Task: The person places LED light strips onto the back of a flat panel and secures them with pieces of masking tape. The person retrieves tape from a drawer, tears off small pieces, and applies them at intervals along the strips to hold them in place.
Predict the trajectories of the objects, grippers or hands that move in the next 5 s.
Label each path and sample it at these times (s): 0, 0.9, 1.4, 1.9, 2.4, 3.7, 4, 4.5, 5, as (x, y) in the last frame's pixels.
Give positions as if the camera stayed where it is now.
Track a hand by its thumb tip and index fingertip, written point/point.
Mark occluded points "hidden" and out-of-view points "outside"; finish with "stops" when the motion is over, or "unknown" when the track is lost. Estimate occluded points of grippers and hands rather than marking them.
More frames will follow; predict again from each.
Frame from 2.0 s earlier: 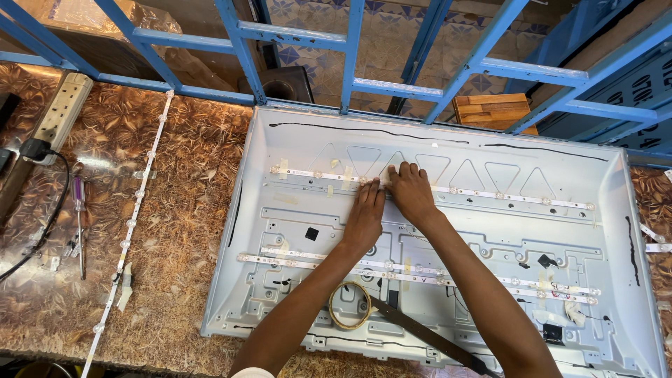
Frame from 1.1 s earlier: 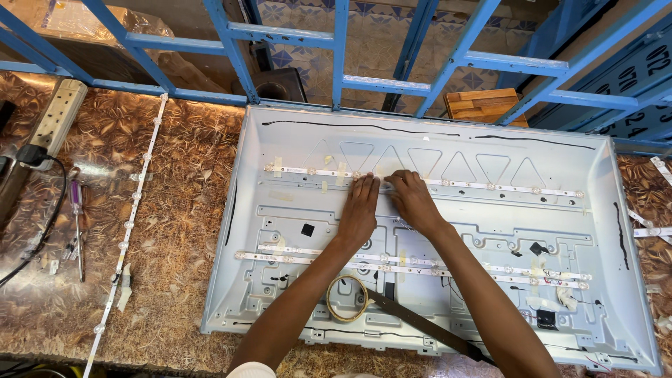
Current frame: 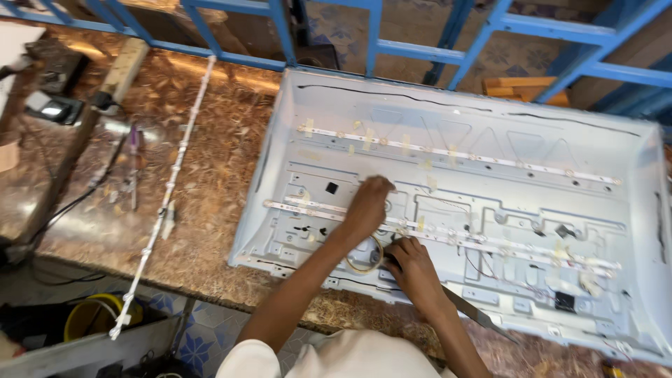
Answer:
roll of masking tape: (364, 253) (364, 245) (372, 253) (375, 256) (398, 263) (398, 247) (400, 253) stops
small piece of masking tape: hidden hidden hidden hidden hidden (510, 244) (515, 233) (513, 214) (552, 177)
left hand: (379, 202)/(394, 191) (382, 264)/(382, 244) (397, 269)/(398, 264) (399, 275)/(399, 266) (423, 285)/(426, 279) (468, 260)/(469, 249) (521, 233)/(517, 226) (523, 210)/(516, 210) (511, 159)/(513, 153)
right hand: (386, 265)/(384, 253) (406, 265)/(405, 270) (409, 262)/(408, 241) (414, 263)/(411, 262) (430, 283)/(430, 281) (511, 254)/(513, 239) (517, 244)/(515, 224) (519, 223)/(532, 203) (553, 185)/(553, 175)

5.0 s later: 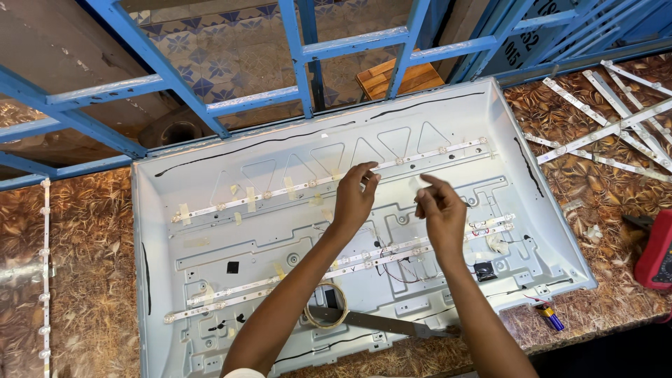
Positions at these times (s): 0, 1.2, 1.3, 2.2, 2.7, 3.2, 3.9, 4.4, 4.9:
small piece of masking tape: (418, 184) (392, 170) (391, 170) (390, 167) hidden hidden hidden hidden (395, 165)
left hand: (379, 178)/(380, 170) (378, 182)/(387, 172) (377, 182)/(387, 170) (382, 174)/(388, 173) (385, 167)/(388, 168) (390, 162)/(391, 158) (384, 164)/(389, 162) (386, 167)/(392, 164) (391, 168)/(388, 165)
right hand: (422, 192)/(418, 182) (399, 163)/(401, 162) (399, 163)/(401, 162) (398, 167)/(401, 166) stops

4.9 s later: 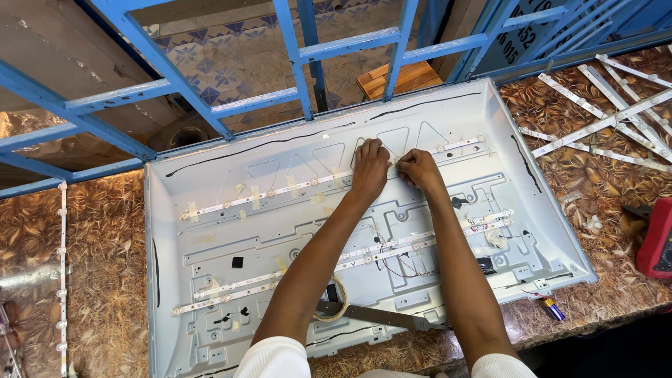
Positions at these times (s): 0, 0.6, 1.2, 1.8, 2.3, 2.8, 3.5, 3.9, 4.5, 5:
left hand: (389, 163)/(386, 160) (390, 165)/(388, 150) (393, 163)/(389, 164) (394, 169)/(387, 161) (386, 162)/(384, 162) (389, 160)/(386, 163) (389, 161)/(385, 161) (372, 179)/(379, 173) (404, 325)/(407, 309) (343, 328)/(337, 307)
right hand: (398, 166)/(400, 164) (398, 166)/(399, 164) (400, 165)/(400, 163) (400, 163)/(400, 162) (400, 162)/(401, 161) (399, 162)/(401, 161) (400, 163)/(402, 162) (401, 161)/(402, 160) (402, 176)/(398, 171) (427, 285)/(416, 276)

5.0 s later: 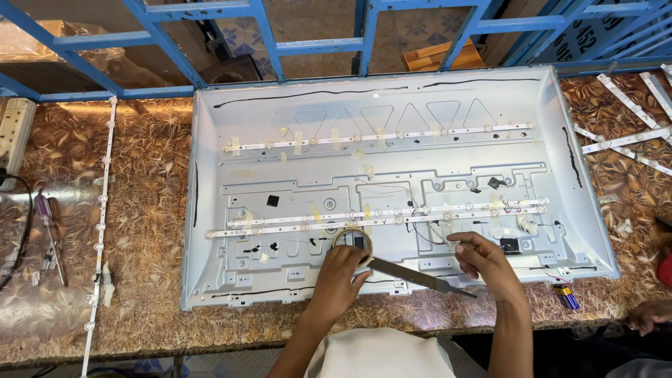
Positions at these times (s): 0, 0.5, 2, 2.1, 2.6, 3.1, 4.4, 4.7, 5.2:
roll of masking tape: (352, 247) (371, 243) (382, 264) (387, 266) (380, 251) (383, 242) (409, 251) (401, 243) (406, 249)
small piece of masking tape: hidden hidden hidden hidden hidden hidden (445, 243) (488, 204) (553, 112)
left hand: (371, 274)/(368, 254) (383, 266)/(382, 239) (404, 271)/(404, 261) (404, 272)/(404, 258) (404, 266)/(399, 237) (409, 257)/(403, 222) (433, 275)/(438, 247) (424, 265)/(429, 240) (471, 179)/(472, 170)
right hand: (459, 249)/(449, 239) (394, 259)/(392, 240) (410, 266)/(406, 256) (411, 264)/(409, 256) (407, 260)/(408, 237) (412, 248)/(417, 242) (442, 234)/(445, 233) (494, 199)/(495, 197) (543, 124)/(564, 102)

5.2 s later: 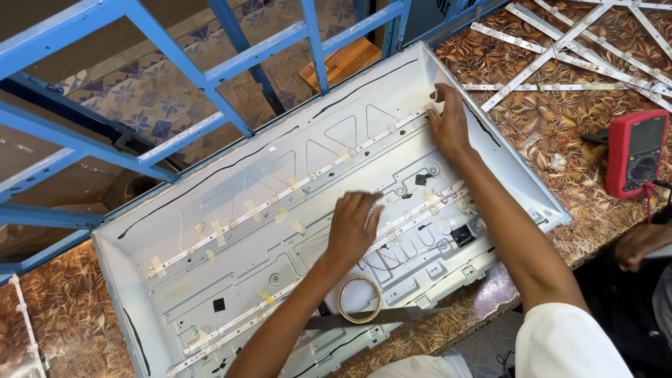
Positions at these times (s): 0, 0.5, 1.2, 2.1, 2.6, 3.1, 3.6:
small piece of masking tape: (433, 98) (429, 107) (430, 108) (435, 99) (416, 112) (408, 118) hidden
left hand: (382, 209)/(382, 197) (387, 146)/(386, 134) (397, 140)/(394, 124) (411, 138)/(403, 123) stops
right hand: (432, 111)/(437, 86) (426, 112)/(429, 84) (427, 112)/(429, 83) (429, 97)/(429, 89) (418, 110)/(423, 88) (413, 112)/(415, 108) (412, 113)/(413, 111)

